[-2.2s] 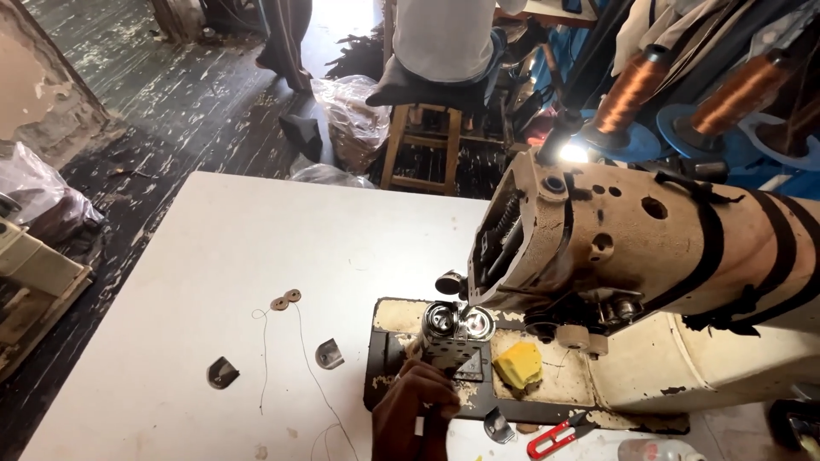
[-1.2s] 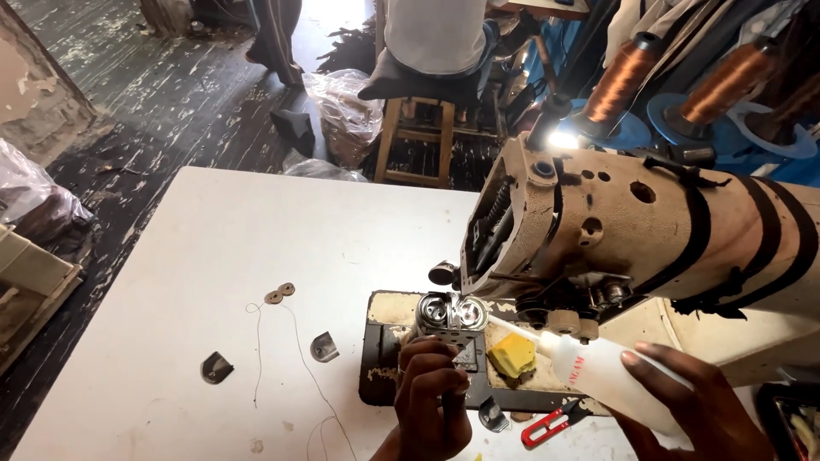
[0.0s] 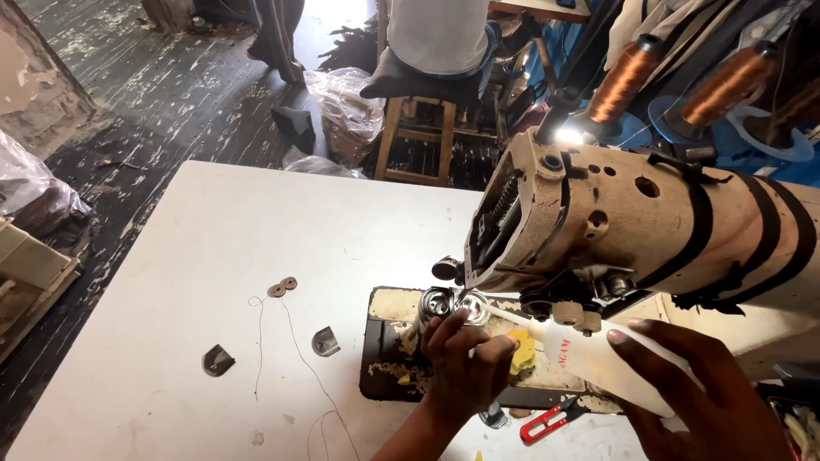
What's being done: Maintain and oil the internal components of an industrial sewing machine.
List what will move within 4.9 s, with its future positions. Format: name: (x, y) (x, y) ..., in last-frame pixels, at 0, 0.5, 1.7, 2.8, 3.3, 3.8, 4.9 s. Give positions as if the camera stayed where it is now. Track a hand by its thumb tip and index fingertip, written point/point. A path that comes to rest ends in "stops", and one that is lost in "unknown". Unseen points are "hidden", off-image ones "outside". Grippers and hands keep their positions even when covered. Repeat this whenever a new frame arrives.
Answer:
white plastic oil bottle: (602, 361) (586, 358) (610, 355) hidden hidden (692, 445) (692, 445)
left hand: (507, 345)/(499, 345) (513, 337)/(504, 344) (525, 336)/(520, 338) (525, 325)/(530, 324) (520, 322)/(525, 323) (521, 328)/(524, 326) (497, 338)/(503, 330)
right hand: (621, 413)/(616, 344) (614, 409)/(599, 337) (644, 410)/(620, 338) unknown

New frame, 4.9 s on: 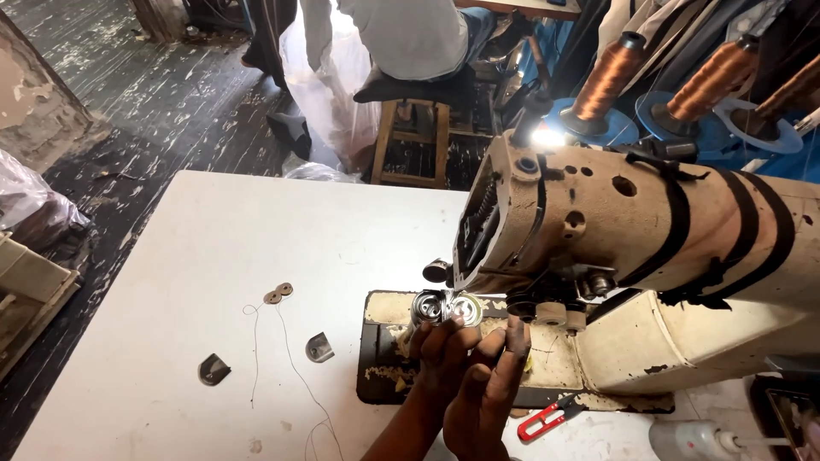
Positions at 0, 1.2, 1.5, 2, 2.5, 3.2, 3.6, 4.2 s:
yellow sponge: (512, 354) (512, 354) (494, 355) (493, 346) (504, 358) stops
left hand: (485, 341)/(491, 333) (429, 380)/(422, 380) (437, 380)/(427, 379) (427, 379)/(422, 378) (429, 382)/(422, 382) (349, 384)/(344, 357) (331, 374)/(312, 352) (288, 361)/(391, 324)
right hand: (482, 367)/(512, 320) (566, 403)/(579, 382) (511, 350)/(510, 320) (479, 344)/(482, 328) (535, 406)/(532, 396) (432, 416)/(427, 392) (443, 415)/(439, 400) unknown

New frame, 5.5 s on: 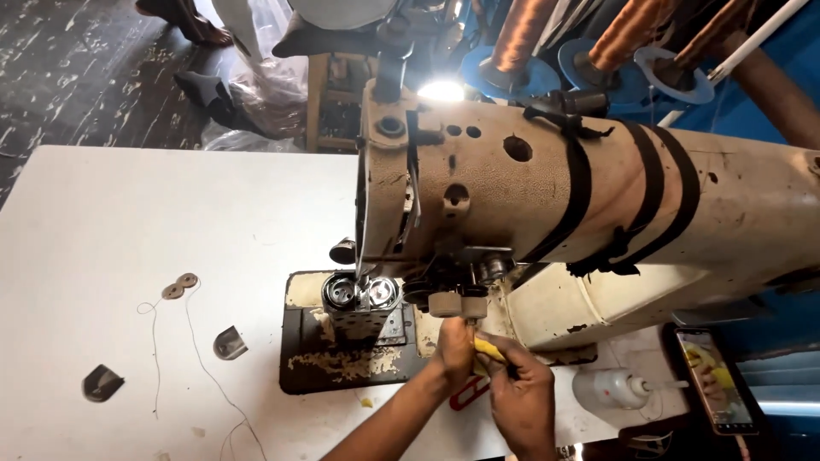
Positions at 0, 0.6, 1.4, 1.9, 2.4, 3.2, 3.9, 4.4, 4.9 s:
yellow sponge: (488, 348) (493, 345) (496, 355) (494, 345) (464, 352) (481, 335) (493, 321) stops
small yellow sponge scrap: hidden hidden hidden hidden hidden (542, 338) (452, 374) (382, 367) (395, 365)
red thread snips: (470, 391) (470, 391) (470, 391) (470, 391) (470, 391) (470, 391) (470, 391) (457, 372) (480, 381)
left hand: (469, 312)/(488, 321) (417, 281)/(460, 267) (495, 352)/(464, 359) (461, 334)/(465, 340) (461, 343)/(460, 333) (445, 332)/(444, 325) (448, 386)/(447, 372) (369, 371)/(372, 354) (387, 374)/(390, 355)
right hand: (489, 355)/(482, 337) (492, 342)/(492, 322) (521, 345)/(501, 345) (495, 350)/(492, 320) (479, 352)/(487, 338) (545, 346)/(543, 328) (474, 386)/(479, 362) (482, 399)/(477, 370) (486, 392)/(481, 366)

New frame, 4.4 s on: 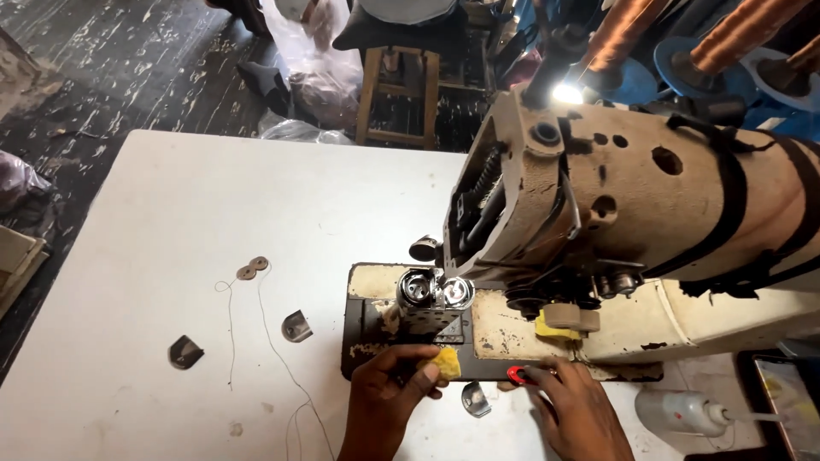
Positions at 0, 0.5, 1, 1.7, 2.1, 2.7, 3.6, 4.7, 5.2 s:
small yellow sponge scrap: (446, 364) (458, 363) (476, 344) (497, 348) (498, 344) (495, 342) (470, 346) (484, 337) (457, 297)
red thread snips: (519, 375) (543, 386) (509, 408) (511, 395) (511, 373) (520, 360) (513, 373) (557, 348) (486, 295)
left hand: (433, 367)/(435, 349) (451, 371)/(452, 352) (464, 348)/(465, 338) (482, 350)/(480, 342) (490, 352)/(488, 345) (475, 338)/(477, 328) (459, 354)/(461, 343) (478, 434)/(482, 407) (435, 401)/(441, 391)
right hand: (536, 403)/(531, 374) (541, 397)/(536, 370) (514, 432)/(486, 392) (505, 372)/(484, 392) (506, 353)/(496, 381) (516, 348)/(500, 365) (491, 389)/(502, 354) (541, 360)/(554, 346) (521, 325)/(511, 311)

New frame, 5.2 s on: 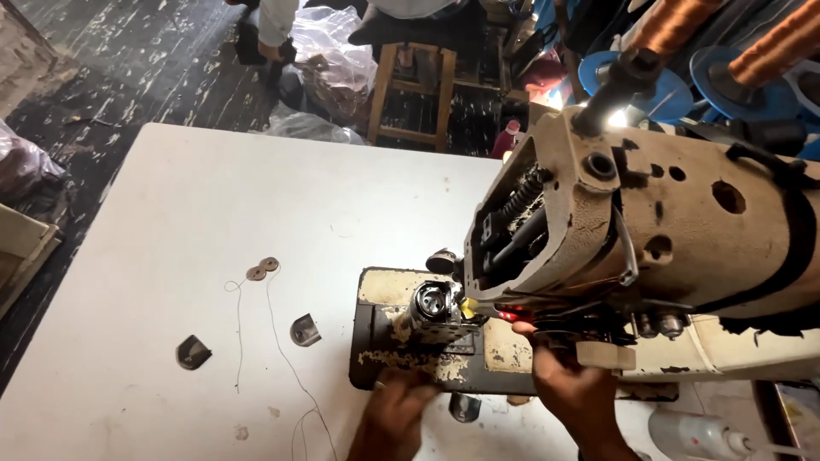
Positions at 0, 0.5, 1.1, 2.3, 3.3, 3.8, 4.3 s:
red thread snips: (505, 315) hidden hidden (627, 333) (529, 336) (523, 339) (558, 357)
left hand: (441, 413)/(448, 402) (398, 384)/(413, 364) (390, 377)/(407, 353) (480, 329)/(474, 300) (480, 356)/(472, 308) (425, 385)/(427, 364) (405, 382)/(405, 365)
right hand: (535, 339)/(524, 324) (534, 323)/(523, 308) (536, 324)/(545, 307) (559, 336)/(569, 318) (520, 339)/(522, 327) (556, 337)/(530, 317) (533, 361)/(531, 347)

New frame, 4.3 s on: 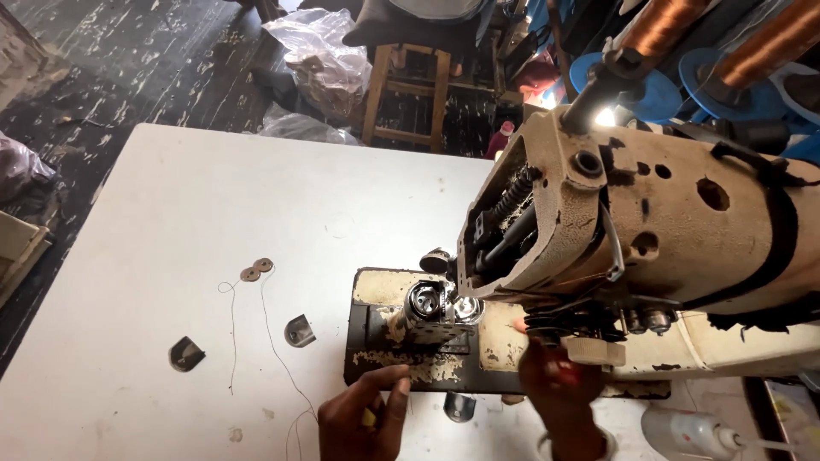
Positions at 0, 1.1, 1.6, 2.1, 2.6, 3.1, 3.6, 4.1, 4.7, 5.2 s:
small yellow sponge scrap: hidden (478, 305) (474, 319) (476, 335) (448, 308) (433, 324) (416, 304) (449, 395) (501, 393) (500, 386)
red thread snips: (553, 359) (523, 330) (511, 355) (559, 352) (489, 368) (492, 362) (433, 367) (526, 435) (574, 423) (576, 416)
left hand: (402, 384)/(402, 367) (411, 392)/(410, 379) (407, 395)/(406, 383) (422, 349)/(409, 321) (413, 332)/(411, 324) (392, 337)/(391, 336) (391, 337)/(391, 336) (398, 355)/(398, 360) (413, 395)/(410, 399) (400, 393)/(397, 397)
right hand: (529, 362)/(527, 349) (512, 339)/(514, 321) (519, 356)/(501, 320) (529, 347)/(521, 334) (479, 362)/(489, 355) (476, 358)/(492, 349) (425, 348)/(433, 346) (512, 437)/(531, 427) (564, 417)/(584, 411) (566, 409)/(585, 402)

